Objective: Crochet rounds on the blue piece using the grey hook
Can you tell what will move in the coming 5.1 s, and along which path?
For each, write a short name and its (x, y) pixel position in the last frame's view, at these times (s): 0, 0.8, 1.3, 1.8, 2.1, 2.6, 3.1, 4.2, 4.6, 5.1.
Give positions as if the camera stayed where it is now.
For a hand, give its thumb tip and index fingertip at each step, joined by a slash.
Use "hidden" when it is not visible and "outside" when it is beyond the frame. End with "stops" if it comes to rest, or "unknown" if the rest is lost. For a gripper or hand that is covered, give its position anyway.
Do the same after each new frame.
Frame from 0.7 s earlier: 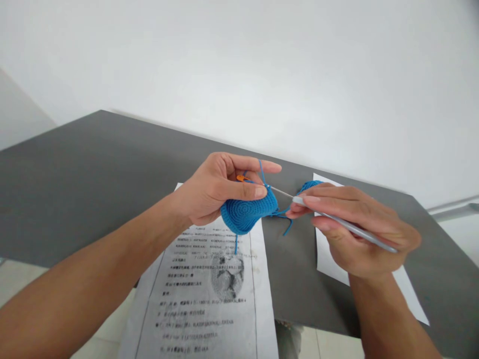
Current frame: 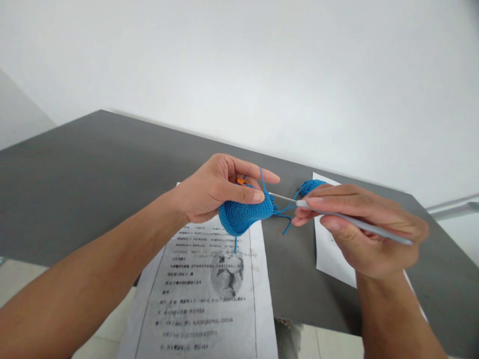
blue crochet piece with orange stitch marker: (243, 212) (246, 214) (262, 209) (263, 211) (261, 217) (257, 213) (256, 210) (263, 198) (263, 205) (253, 199)
grey crochet hook: (339, 216) (342, 204) (312, 192) (315, 200) (323, 202) (341, 210) (336, 212) (294, 221) (309, 217) (290, 219)
left hand: (273, 201)/(281, 181) (280, 200)/(282, 187) (286, 194)/(284, 178) (287, 199)/(283, 164) (289, 201)/(283, 164) (278, 199)/(279, 164) (271, 192)/(280, 170) (264, 181)/(279, 164) (287, 183)/(279, 153) (288, 175)/(281, 151)
right hand: (313, 218)/(313, 200) (341, 202)/(323, 194) (313, 189)/(300, 181) (306, 203)/(305, 185) (322, 206)/(312, 193) (322, 211)/(317, 196) (311, 209)/(311, 193) (274, 206)/(267, 195) (284, 206)/(288, 188) (272, 217)/(275, 198)

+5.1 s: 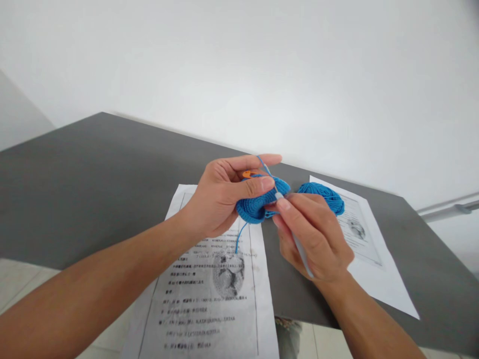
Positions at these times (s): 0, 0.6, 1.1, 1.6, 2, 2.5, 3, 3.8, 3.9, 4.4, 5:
blue crochet piece with orange stitch marker: (257, 202) (252, 197) (249, 201) (256, 204) (254, 204) (255, 203) (258, 207) (248, 204) (247, 205) (245, 208) (253, 201)
grey crochet hook: (289, 219) (299, 214) (309, 224) (301, 196) (302, 210) (285, 216) (310, 211) (320, 214) (319, 217) (325, 214) (312, 194)
left hand: (287, 182)/(281, 160) (273, 182)/(271, 165) (265, 190)/(271, 179) (274, 193)/(276, 181) (275, 192)/(277, 182) (284, 190)/(276, 162) (287, 195)/(283, 168) (272, 191)/(273, 179) (270, 193)/(272, 180) (268, 198)/(271, 189) (276, 190)/(273, 183)
right hand: (273, 218)/(277, 202) (284, 215)/(275, 204) (291, 221)/(281, 211) (301, 191)/(291, 188) (284, 198)/(281, 191) (270, 208)/(271, 194) (288, 214)/(297, 196) (296, 215)/(304, 204) (294, 216)/(303, 206) (307, 214)/(309, 203) (318, 186)/(303, 188)

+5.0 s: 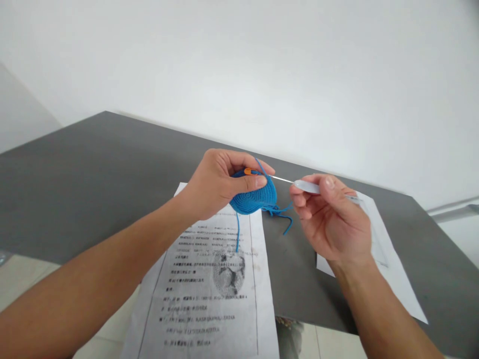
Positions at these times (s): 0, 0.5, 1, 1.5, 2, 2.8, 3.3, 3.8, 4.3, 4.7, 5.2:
blue crochet piece with orange stitch marker: (252, 197) (264, 204) (266, 206) (263, 207) (263, 206) (263, 209) (261, 206) (259, 198) (264, 201) (262, 201) (255, 197)
grey crochet hook: (314, 189) (305, 188) (307, 192) (309, 194) (315, 197) (331, 203) (328, 208) (314, 218) (311, 211) (309, 209) (297, 209)
left hand: (276, 185)/(273, 178) (286, 193)/(276, 191) (288, 195)/(281, 166) (283, 195)/(281, 164) (277, 193)/(282, 166) (280, 192)/(283, 169) (274, 188)/(281, 170) (267, 179)/(276, 169) (273, 182)/(281, 164) (281, 180)/(278, 163) (291, 174)/(283, 151)
right hand: (321, 181)/(305, 183) (301, 190)/(300, 175) (303, 195)/(302, 180) (305, 198)/(301, 183) (312, 200)/(308, 189) (322, 202)/(317, 191) (304, 204)/(310, 189) (284, 213)/(288, 192) (284, 198)/(286, 184) (282, 202)/(288, 186) (281, 214)/(288, 194)

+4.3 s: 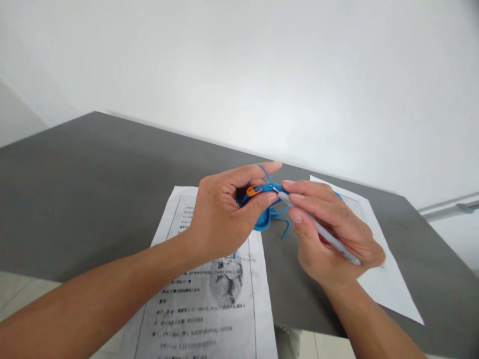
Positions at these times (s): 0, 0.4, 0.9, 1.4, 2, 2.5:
blue crochet piece with orange stitch marker: (263, 211) (262, 212) (255, 212) (249, 206) (247, 207) (258, 211)
grey crochet hook: (314, 224) (312, 223) (300, 222) (307, 227) (328, 228) (298, 211)
left hand: (273, 191)/(281, 172) (282, 190)/(279, 172) (294, 188)/(284, 161) (273, 189)/(271, 168) (266, 193)/(272, 195) (277, 200)/(268, 195)
right hand: (284, 208)/(288, 197) (283, 213)/(290, 199) (281, 225)/(291, 210) (294, 227)/(283, 217) (298, 219)/(299, 213) (279, 201)/(281, 194)

